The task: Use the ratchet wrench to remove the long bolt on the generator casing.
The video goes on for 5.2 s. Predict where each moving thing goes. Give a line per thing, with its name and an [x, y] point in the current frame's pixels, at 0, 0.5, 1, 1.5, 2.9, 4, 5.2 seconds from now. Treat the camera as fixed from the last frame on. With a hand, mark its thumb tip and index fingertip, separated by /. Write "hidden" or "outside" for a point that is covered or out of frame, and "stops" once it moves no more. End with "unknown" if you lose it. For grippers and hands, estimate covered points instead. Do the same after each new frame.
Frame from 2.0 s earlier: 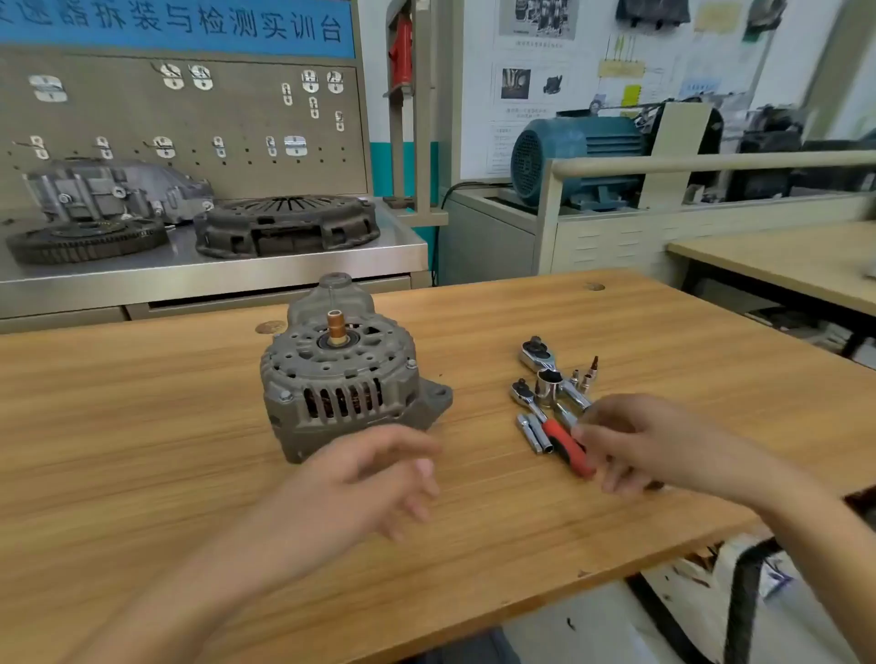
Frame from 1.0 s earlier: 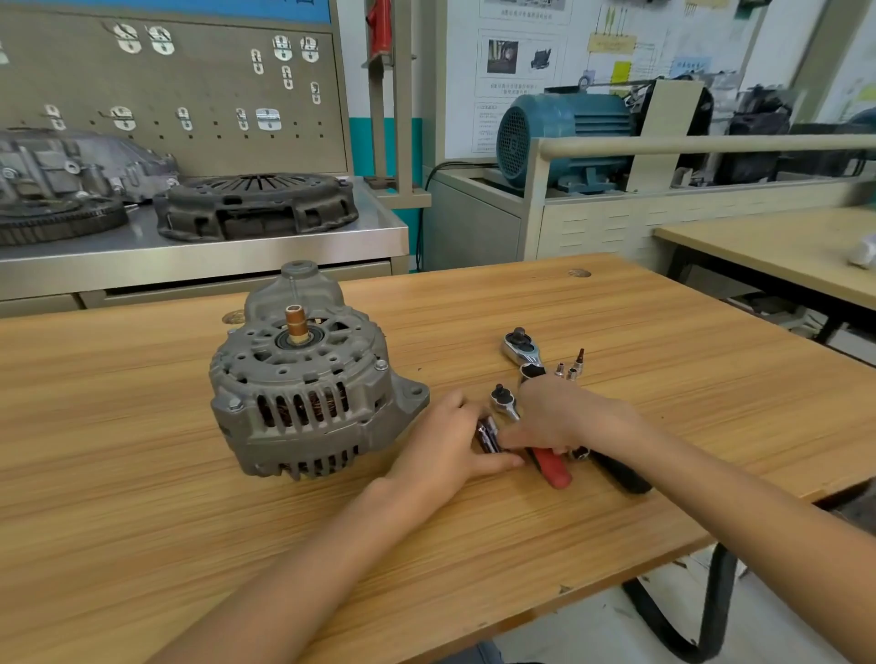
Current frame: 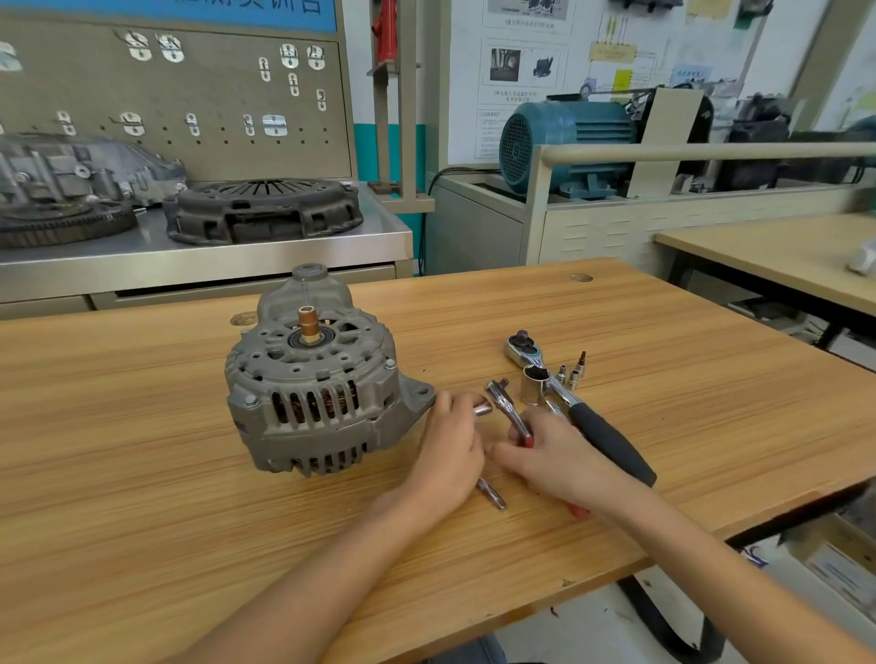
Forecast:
red-handled ratchet wrench: [530, 441] [527, 445] [514, 433] [441, 418] [363, 382] [391, 356] [252, 265]
slim chrome deep socket: [480, 408] [452, 413] [417, 391] [319, 331] [222, 265] [231, 295] [237, 378]
short chrome extension bar: [490, 493] [480, 463] [455, 434] hidden [236, 277] [198, 269] [186, 335]
left hand: [469, 416]/[482, 385] [481, 406]/[460, 431] [445, 366]/[455, 414] [350, 325]/[369, 345] [270, 267]/[305, 262] [272, 294]/[299, 303] [218, 305]/[272, 305]
right hand: [485, 442]/[508, 444] [483, 461]/[511, 450] [463, 360]/[481, 390] [413, 303]/[400, 356] [340, 224]/[353, 291] [313, 240]/[360, 265] [259, 268]/[295, 291]

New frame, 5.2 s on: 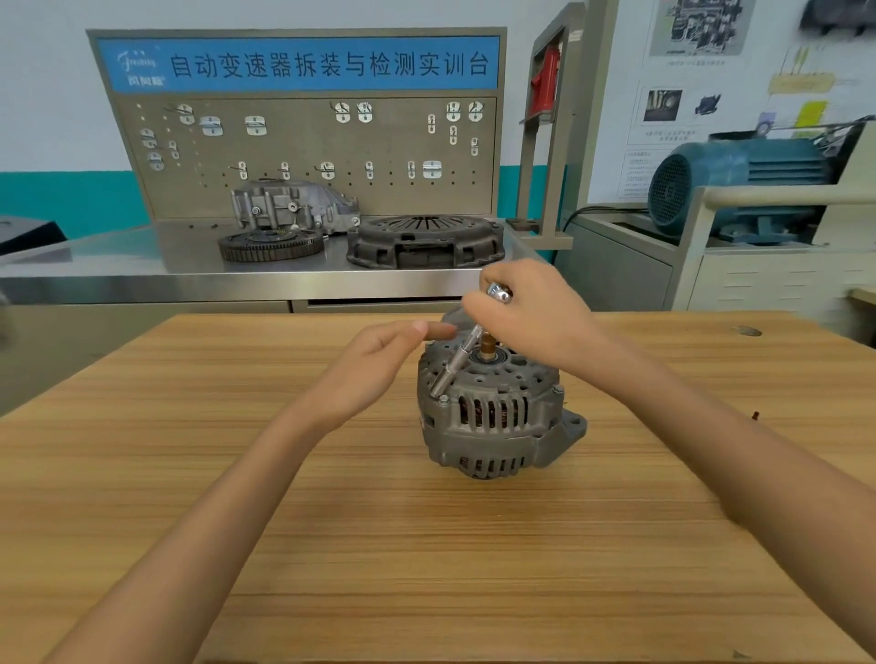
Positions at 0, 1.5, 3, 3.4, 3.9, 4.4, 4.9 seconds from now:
red-handled ratchet wrench: [501, 293] [564, 275] [568, 287] [571, 285] [449, 278] [574, 289] [425, 283]
slim chrome deep socket: [446, 379] [468, 392] hidden hidden [478, 401] stops
short chrome extension bar: [472, 340] [463, 345] [470, 311] [475, 313] [478, 336] stops
grey generator (alternator): [490, 400] [483, 409] [483, 434] stops
left hand: [429, 320]/[465, 325] [451, 351]/[480, 347] [481, 375]/[498, 373] [487, 370]/[512, 374] [483, 371]/[499, 372] [462, 390]/[467, 410] [483, 376]/[497, 379]
right hand: [467, 294]/[495, 315] [413, 255]/[462, 291] [437, 272]/[440, 301] [450, 275]/[439, 299] [465, 252]/[472, 306] [457, 272]/[458, 291] [466, 243]/[480, 307]

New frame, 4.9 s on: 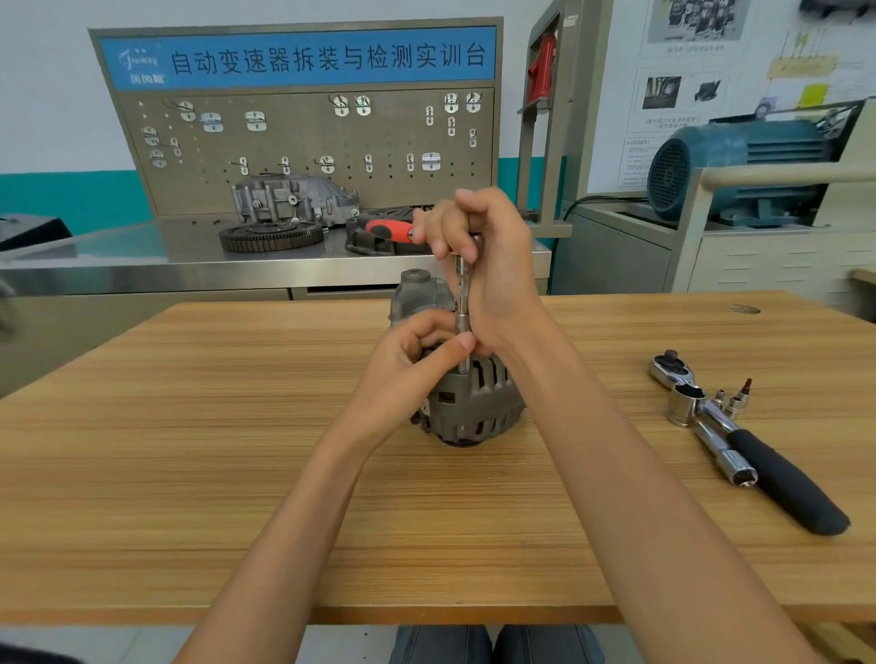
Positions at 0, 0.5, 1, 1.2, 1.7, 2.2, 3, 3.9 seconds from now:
red-handled ratchet wrench: [408, 234] [541, 230] [409, 216] [518, 222] [464, 240] [545, 231] [534, 228] [455, 241]
short chrome extension bar: [463, 292] hidden hidden hidden [464, 289] hidden hidden [458, 313]
left hand: [470, 333]/[483, 334] [451, 357]/[448, 361] [466, 334]/[492, 333] [466, 340]/[494, 350] [473, 327]/[496, 338] [457, 355]/[479, 374] [457, 355]/[474, 372] [476, 332]/[494, 322]
right hand: [449, 197]/[461, 253] [428, 231]/[431, 256] [413, 213]/[420, 258] [440, 218]/[438, 259] [437, 209]/[452, 255] [444, 212]/[438, 253] [432, 218]/[430, 261] [447, 193]/[443, 255]

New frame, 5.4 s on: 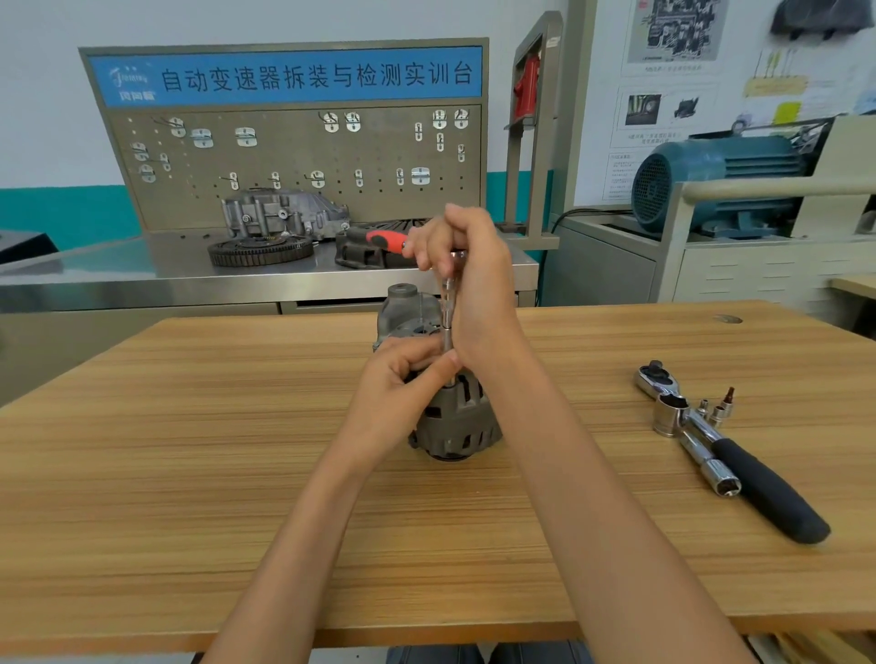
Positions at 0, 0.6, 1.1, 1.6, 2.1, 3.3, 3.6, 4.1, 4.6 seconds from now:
red-handled ratchet wrench: [402, 244] [533, 251] [408, 240] [389, 255] hidden hidden [410, 240] [400, 249] [416, 244]
left hand: [465, 348]/[491, 346] [437, 375]/[450, 402] [455, 348]/[479, 352] [463, 338]/[489, 333] [459, 343]/[482, 333] [468, 341]/[486, 354] [466, 344]/[482, 356] [462, 338]/[488, 354] [470, 349]/[494, 349]
right hand: [441, 215]/[439, 267] [427, 232]/[425, 267] [419, 233]/[421, 274] [428, 211]/[444, 264] [419, 226]/[428, 269] [427, 216]/[432, 268] [437, 213]/[425, 270] [437, 208]/[431, 260] [444, 207]/[457, 262]

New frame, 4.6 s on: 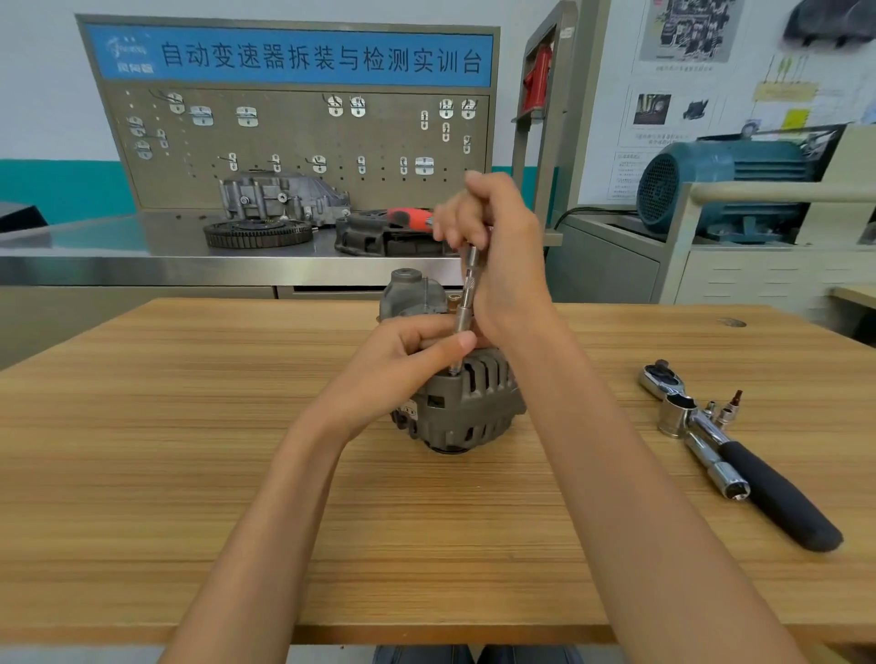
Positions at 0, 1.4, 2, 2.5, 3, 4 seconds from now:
red-handled ratchet wrench: [427, 222] [399, 234] [417, 226] [461, 227] [517, 227] [511, 217]
short chrome extension bar: [468, 288] [453, 287] [453, 305] [453, 319] hidden hidden
left hand: [479, 337]/[504, 337] [469, 322]/[498, 333] [473, 325]/[500, 329] [477, 325]/[499, 326] [469, 329]/[488, 346] [468, 333]/[488, 340]
right hand: [459, 184]/[472, 241] [424, 181]/[442, 237] [427, 187]/[442, 239] [428, 181]/[432, 252] [426, 178]/[427, 249] [447, 175]/[434, 249]

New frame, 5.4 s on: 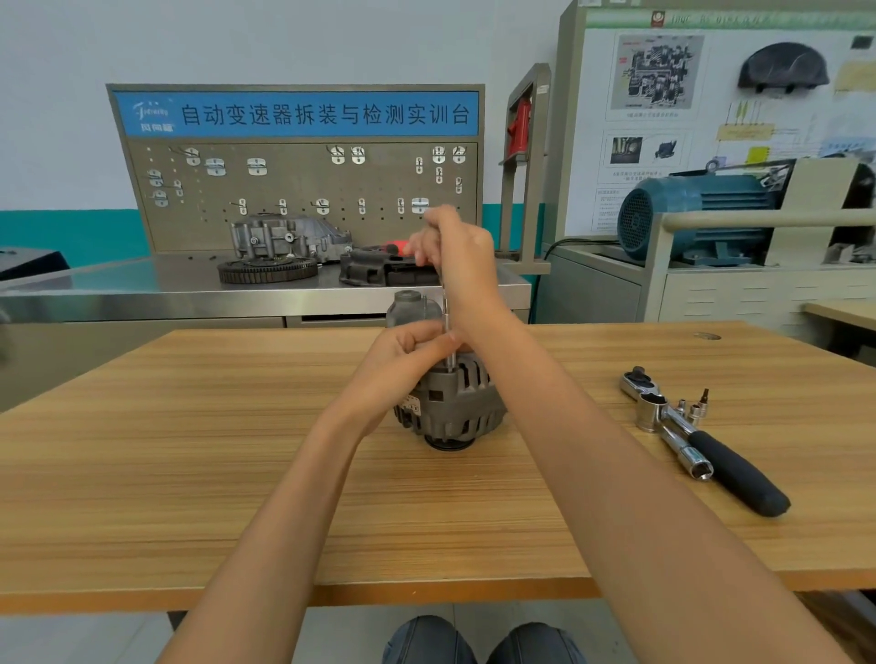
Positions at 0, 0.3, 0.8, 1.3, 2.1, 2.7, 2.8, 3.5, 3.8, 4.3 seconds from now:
red-handled ratchet wrench: [407, 248] [449, 252] [411, 247] [409, 248] [408, 251] hidden hidden hidden hidden [407, 250]
left hand: [462, 329]/[482, 331] [455, 341]/[475, 358] [461, 332]/[482, 331] [463, 333]/[483, 335] [466, 332]/[486, 335] [465, 336]/[486, 338] [463, 336]/[487, 339] [459, 339]/[482, 344] [461, 336]/[482, 345] [464, 329]/[486, 330]
right hand: [426, 218]/[432, 257] [431, 214]/[432, 265] [431, 219]/[432, 264] [428, 217]/[431, 262] [429, 220]/[427, 259] [435, 219]/[427, 265] [448, 216]/[431, 262] [440, 215]/[428, 261] stops

